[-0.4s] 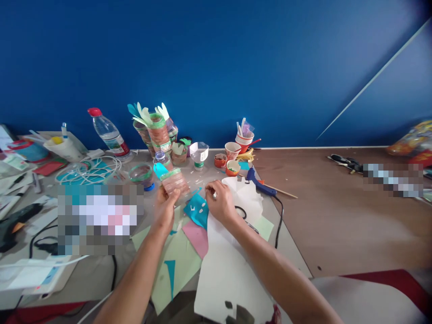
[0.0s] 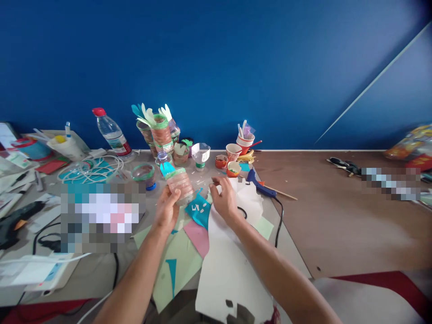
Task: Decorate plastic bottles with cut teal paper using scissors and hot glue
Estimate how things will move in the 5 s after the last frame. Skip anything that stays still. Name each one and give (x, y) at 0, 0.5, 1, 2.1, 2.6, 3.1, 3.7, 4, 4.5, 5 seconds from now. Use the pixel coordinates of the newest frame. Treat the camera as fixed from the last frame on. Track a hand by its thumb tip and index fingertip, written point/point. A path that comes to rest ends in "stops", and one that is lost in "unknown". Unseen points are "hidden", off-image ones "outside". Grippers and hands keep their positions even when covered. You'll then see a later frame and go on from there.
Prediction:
cut plastic bottle with teal paper petals: (180, 184) (183, 188) (185, 188) (187, 191) (186, 191) (185, 186) stops
blue hot glue gun: (260, 185) (260, 185) (247, 178) (318, 161) (257, 168) (226, 177) (219, 190) (218, 194) (217, 195) (214, 196)
left hand: (181, 188)/(182, 181) (180, 190)/(186, 182) (182, 191)/(187, 183) (186, 194)/(190, 185) (185, 195)/(189, 183) (186, 192)/(187, 183) (184, 190)/(188, 185) stops
right hand: (213, 185)/(210, 180) (220, 175)/(219, 172) (244, 180)/(241, 178) (303, 176)/(308, 166) (250, 189)/(244, 180) (217, 194)/(214, 189) (212, 200)/(209, 197) (211, 204)/(210, 202) (210, 204)/(213, 205) (208, 205)/(215, 207)

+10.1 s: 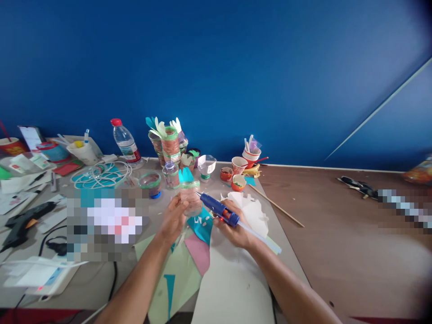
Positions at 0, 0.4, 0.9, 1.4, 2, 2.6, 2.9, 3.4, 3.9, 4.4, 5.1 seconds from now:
blue hot glue gun: (220, 209) (223, 205) (224, 204) (223, 205) (221, 208) (229, 199) (246, 192) (264, 208) (252, 214) (258, 219) (258, 219)
left hand: (190, 200)/(192, 193) (187, 199)/(194, 193) (187, 200)/(194, 192) (187, 200)/(194, 191) (185, 201)/(192, 191) (183, 199)/(190, 192) stops
right hand: (214, 216)/(218, 219) (217, 213)/(220, 215) (218, 211)/(222, 217) (217, 213)/(223, 219) (215, 215)/(223, 221) (225, 206)/(217, 206) (239, 201)/(237, 198) (272, 220)/(265, 207) (261, 220)/(253, 207) (205, 223)/(201, 228) (211, 201)/(208, 203)

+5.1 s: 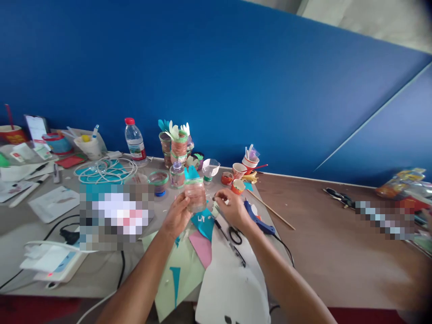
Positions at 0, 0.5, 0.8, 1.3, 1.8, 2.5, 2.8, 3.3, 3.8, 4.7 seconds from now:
cut plastic bottle with teal paper petals: (195, 194) (200, 197) (202, 198) (201, 197) (202, 196) (204, 196) (204, 196) (205, 198) (202, 196) (193, 192)
left hand: (190, 197)/(195, 191) (196, 199)/(197, 192) (199, 201)/(201, 193) (200, 201)/(194, 190) (204, 202)/(193, 190) (204, 205)/(192, 191) (205, 206)/(193, 191) (206, 206)/(193, 191) (202, 202)/(192, 191) (192, 197)/(186, 187)
right hand: (216, 200)/(213, 202) (215, 197)/(214, 195) (218, 197)/(218, 195) (216, 198)/(214, 196) (213, 199)/(215, 197) (213, 198)/(221, 200) (213, 198)/(221, 201) (215, 199)/(221, 201) (217, 194)/(222, 199) (213, 210)/(210, 213)

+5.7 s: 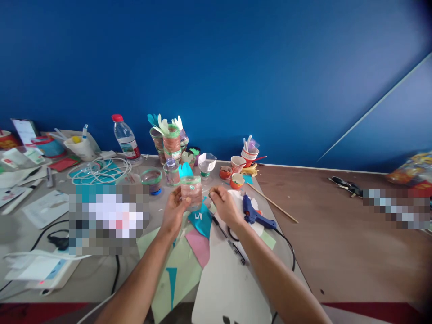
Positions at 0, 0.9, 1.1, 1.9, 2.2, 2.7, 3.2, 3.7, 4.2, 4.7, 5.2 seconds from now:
cut plastic bottle with teal paper petals: (191, 192) (200, 195) (199, 195) (200, 196) (201, 196) (202, 198) (203, 199) (203, 200) (203, 200) (202, 198) (188, 187)
left hand: (189, 196)/(183, 186) (197, 201)/(193, 189) (197, 200)/(194, 189) (197, 201)/(194, 190) (196, 201)/(195, 190) (195, 201)/(194, 190) (196, 202)/(196, 191) (197, 203)/(197, 192) (198, 204)/(197, 193) (195, 201)/(196, 191) (184, 194)/(183, 184)
right hand: (211, 192)/(209, 196) (219, 187)/(220, 191) (221, 187)/(220, 183) (217, 190)/(217, 189) (216, 191)/(215, 190) (214, 192)/(213, 191) (214, 192)/(213, 191) (214, 192)/(216, 192) (213, 193)/(216, 193) (217, 189)/(219, 192) (204, 211)/(200, 210)

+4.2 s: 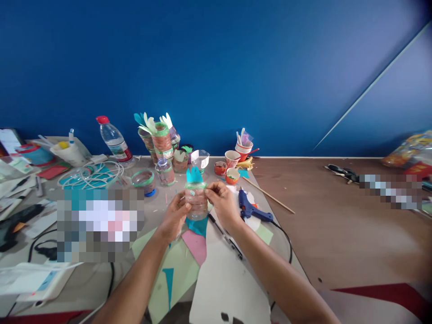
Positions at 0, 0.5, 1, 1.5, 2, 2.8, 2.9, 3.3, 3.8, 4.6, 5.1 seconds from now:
cut plastic bottle with teal paper petals: (196, 199) (195, 197) (180, 187) (175, 185) (176, 187) (184, 189) (184, 189) (185, 188) (187, 190) (188, 193) (186, 194)
large white paper sheet with cut edges: (229, 257) (229, 257) (229, 257) (229, 257) (229, 257) (229, 257) (229, 257) (244, 264) (242, 253) (229, 252) (229, 252)
left hand: (190, 203)/(190, 192) (188, 201)/(189, 190) (175, 194)/(175, 184) (172, 193)/(174, 184) (172, 194)/(177, 183) (179, 195)/(179, 186) (179, 195)/(180, 186) (181, 195)/(179, 187) (183, 195)/(182, 186) (190, 204)/(184, 189) (185, 206)/(181, 191)
right hand: (206, 191)/(209, 190) (208, 187)/(212, 189) (199, 210)/(195, 209) (204, 200)/(201, 197) (225, 181)/(221, 178) (212, 279)/(193, 271) (215, 288)/(196, 282) (224, 267)/(227, 266) (224, 242)/(219, 239) (264, 246)/(260, 238) (258, 234)/(255, 218)

